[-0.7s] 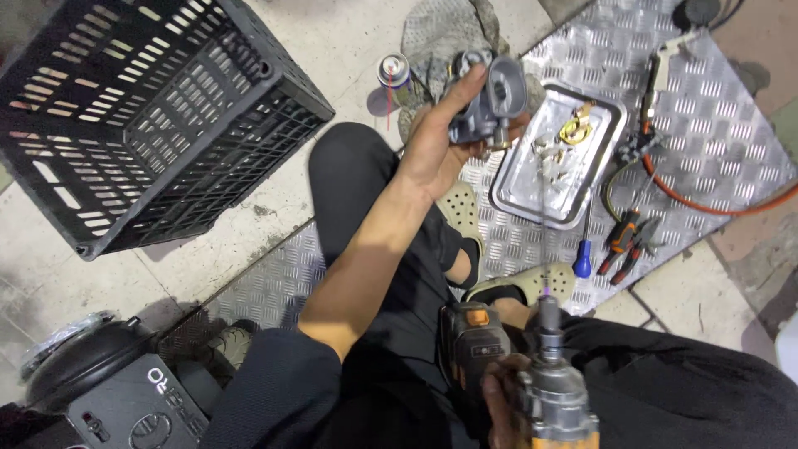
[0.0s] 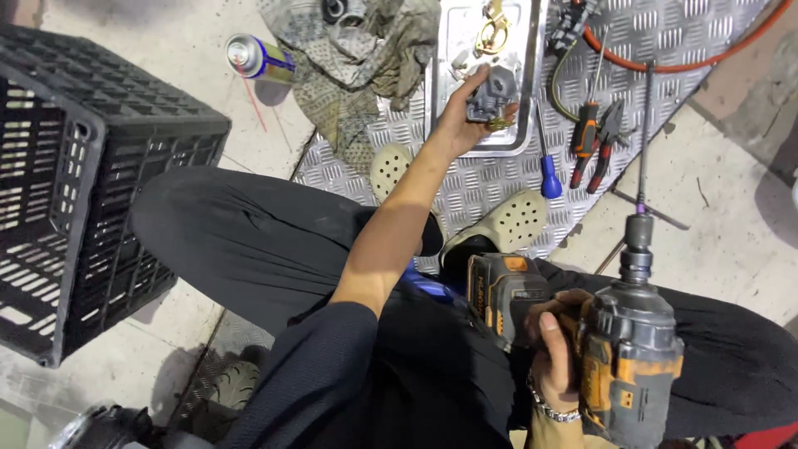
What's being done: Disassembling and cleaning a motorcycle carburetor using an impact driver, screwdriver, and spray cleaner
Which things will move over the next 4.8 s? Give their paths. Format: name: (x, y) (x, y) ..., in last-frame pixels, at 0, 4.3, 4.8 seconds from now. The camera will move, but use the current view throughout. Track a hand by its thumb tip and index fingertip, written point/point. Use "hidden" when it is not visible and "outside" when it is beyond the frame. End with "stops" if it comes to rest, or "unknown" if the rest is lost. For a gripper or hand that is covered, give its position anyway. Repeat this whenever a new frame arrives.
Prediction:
grey metal carburetor body: (493, 97) (327, 129) (326, 129)
left hand: (483, 71)/(499, 74) (280, 115)/(343, 94) (278, 114)/(347, 99)

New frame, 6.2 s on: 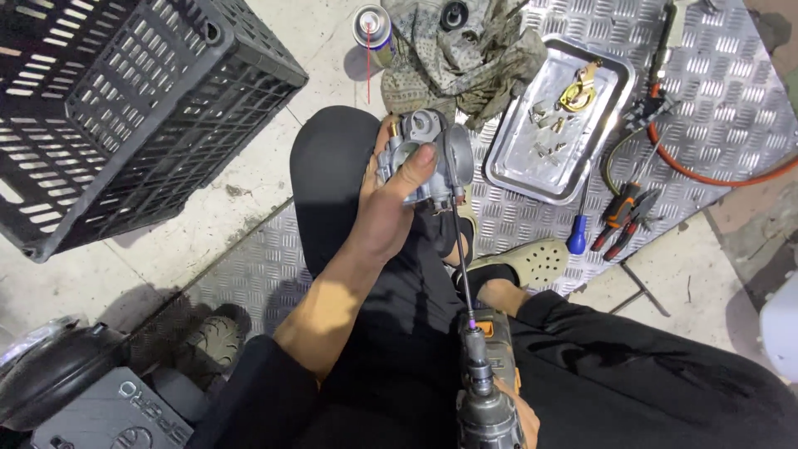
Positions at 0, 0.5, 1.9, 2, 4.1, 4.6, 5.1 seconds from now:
grey metal carburetor body: (426, 160) (419, 166) (394, 171) (393, 174) (401, 173) (429, 161) (609, 158)
left hand: (429, 152)/(425, 120) (420, 164)/(431, 135) (386, 176)/(388, 137) (386, 180)/(389, 140) (430, 226)/(400, 139) (458, 211)/(437, 128) (617, 202)/(623, 147)

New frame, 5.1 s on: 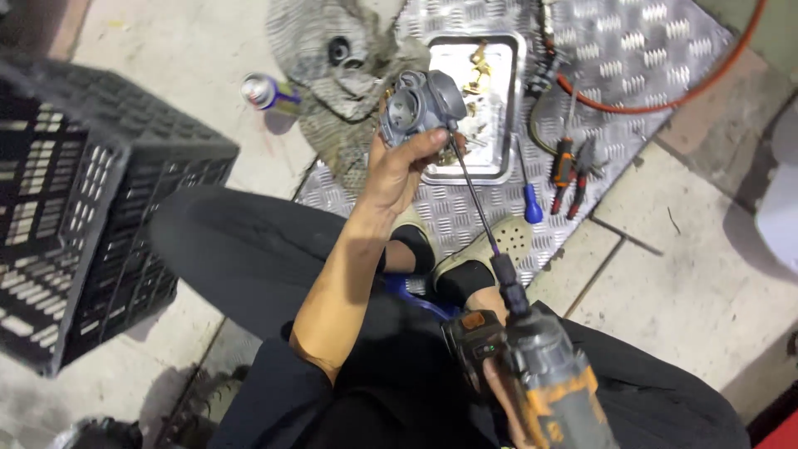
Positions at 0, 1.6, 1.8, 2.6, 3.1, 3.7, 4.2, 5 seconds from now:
grey metal carburetor body: (423, 109) (527, 109) (513, 112) (485, 101) (484, 105) (483, 111) (484, 106) (479, 114)
orange and black impact driver: hidden (660, 217) (640, 216) (613, 174) stops
left hand: (442, 139)/(434, 96) (536, 130)/(519, 89) (526, 127)/(503, 97) (500, 119)/(483, 91) (498, 124)/(478, 90) (492, 116)/(480, 108) (494, 110)/(487, 105) (485, 105)/(466, 107)

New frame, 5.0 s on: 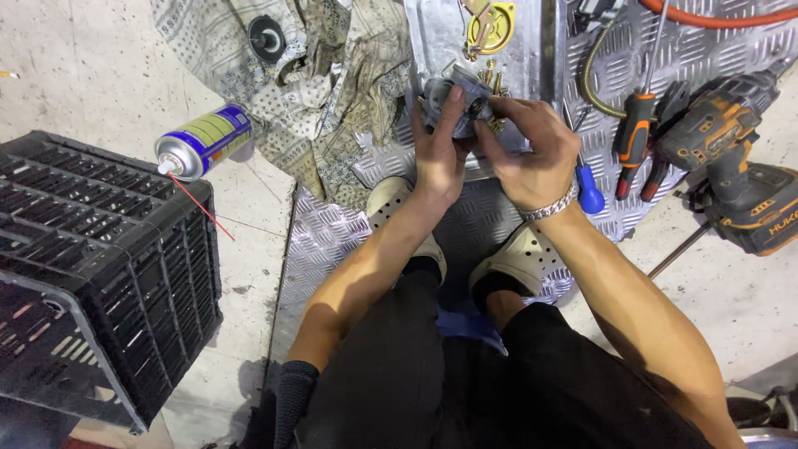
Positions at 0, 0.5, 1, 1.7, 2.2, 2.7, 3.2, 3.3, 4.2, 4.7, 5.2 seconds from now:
grey metal carburetor body: (455, 101) (466, 109) (466, 107) (455, 115) (446, 109) (446, 108) (443, 110) (443, 108) (476, 110) (469, 112) (478, 99)
orange and black screwdriver: (640, 115) (640, 115) (640, 115) (640, 115) (640, 115) (640, 115) (640, 115) (640, 115) (640, 115) (640, 115) (655, 75)
small grey metal cover: hidden (522, 96) (523, 101) hidden hidden hidden hidden hidden (541, 76) stops
left hand: (459, 102)/(433, 73) (445, 101)/(460, 88) (447, 97)/(457, 90) (452, 111)/(441, 86) (449, 111)/(439, 94) (459, 98)/(402, 96) (454, 106)/(419, 95) (450, 99)/(414, 99) (473, 90)/(464, 80) (451, 90)/(458, 91) (457, 84)/(480, 79)
right hand: (484, 129)/(495, 99) (520, 111)/(532, 83) (519, 113)/(523, 94) (488, 129)/(501, 121) (475, 130)/(481, 116) (468, 121)/(481, 120) (476, 119)/(483, 116) (477, 117)/(485, 110) (581, 156)/(596, 141) (621, 120)/(635, 122) (701, 4)/outside

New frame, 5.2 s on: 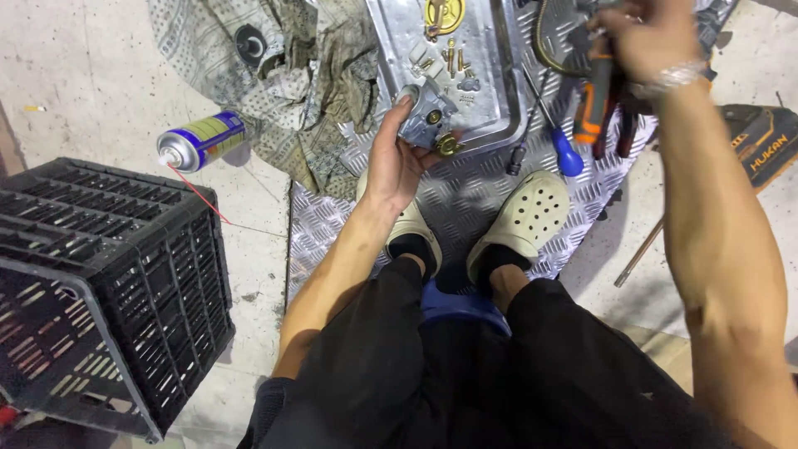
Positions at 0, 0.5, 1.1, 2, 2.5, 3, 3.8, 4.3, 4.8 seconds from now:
grey metal carburetor body: (428, 116) (458, 130) (486, 148) (485, 152) (479, 156) (483, 157) (441, 118) (432, 113) (428, 114)
orange and black screwdriver: (598, 81) (696, 219) (645, 332) (629, 319) (647, 308) (668, 293) (567, 214) (462, 199) (446, 195)
left hand: (403, 104)/(429, 101) (427, 115)/(473, 98) (454, 143)/(474, 124) (454, 153)/(467, 121) (455, 160)/(468, 139) (455, 157)/(473, 133) (426, 114)/(411, 108) (423, 117)/(408, 113) (423, 120)/(414, 113)
right hand: (615, 17)/(620, 2) (632, 185)/(582, 186) (560, 226)/(616, 216) (548, 211)/(601, 213) (550, 209)/(597, 208) (562, 212)/(612, 211) (509, 137)/(500, 126) (450, 152)/(466, 148) (451, 148)/(462, 143)

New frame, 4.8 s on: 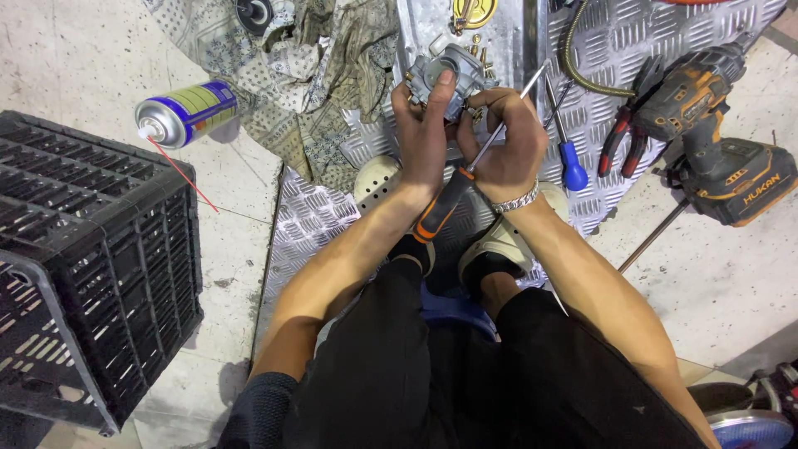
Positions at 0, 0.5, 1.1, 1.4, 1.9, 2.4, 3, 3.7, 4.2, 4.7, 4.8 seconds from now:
grey metal carburetor body: (446, 80) (445, 85) (457, 100) (467, 108) (459, 106) (460, 108) (434, 109) (447, 109) (472, 109) outside hidden
orange and black screwdriver: (464, 175) (479, 184) (534, 219) (583, 243) (548, 223) (549, 214) (482, 220) (514, 184) stops
left hand: (445, 86)/(427, 78) (434, 88)/(415, 82) (421, 79)/(474, 88) (425, 93)/(480, 95) (422, 101)/(451, 101) (425, 106)/(448, 102) (393, 92)/(442, 85) (409, 95)/(454, 83) (435, 99)/(466, 85) unknown
right hand: (469, 122)/(486, 117) (478, 121)/(492, 104) (521, 110)/(513, 108) (556, 134)/(551, 121) (479, 136)/(530, 107) (483, 133)/(523, 103) (488, 181)/(497, 171) (542, 143)/(546, 136) (453, 229)/(462, 221) outside outside

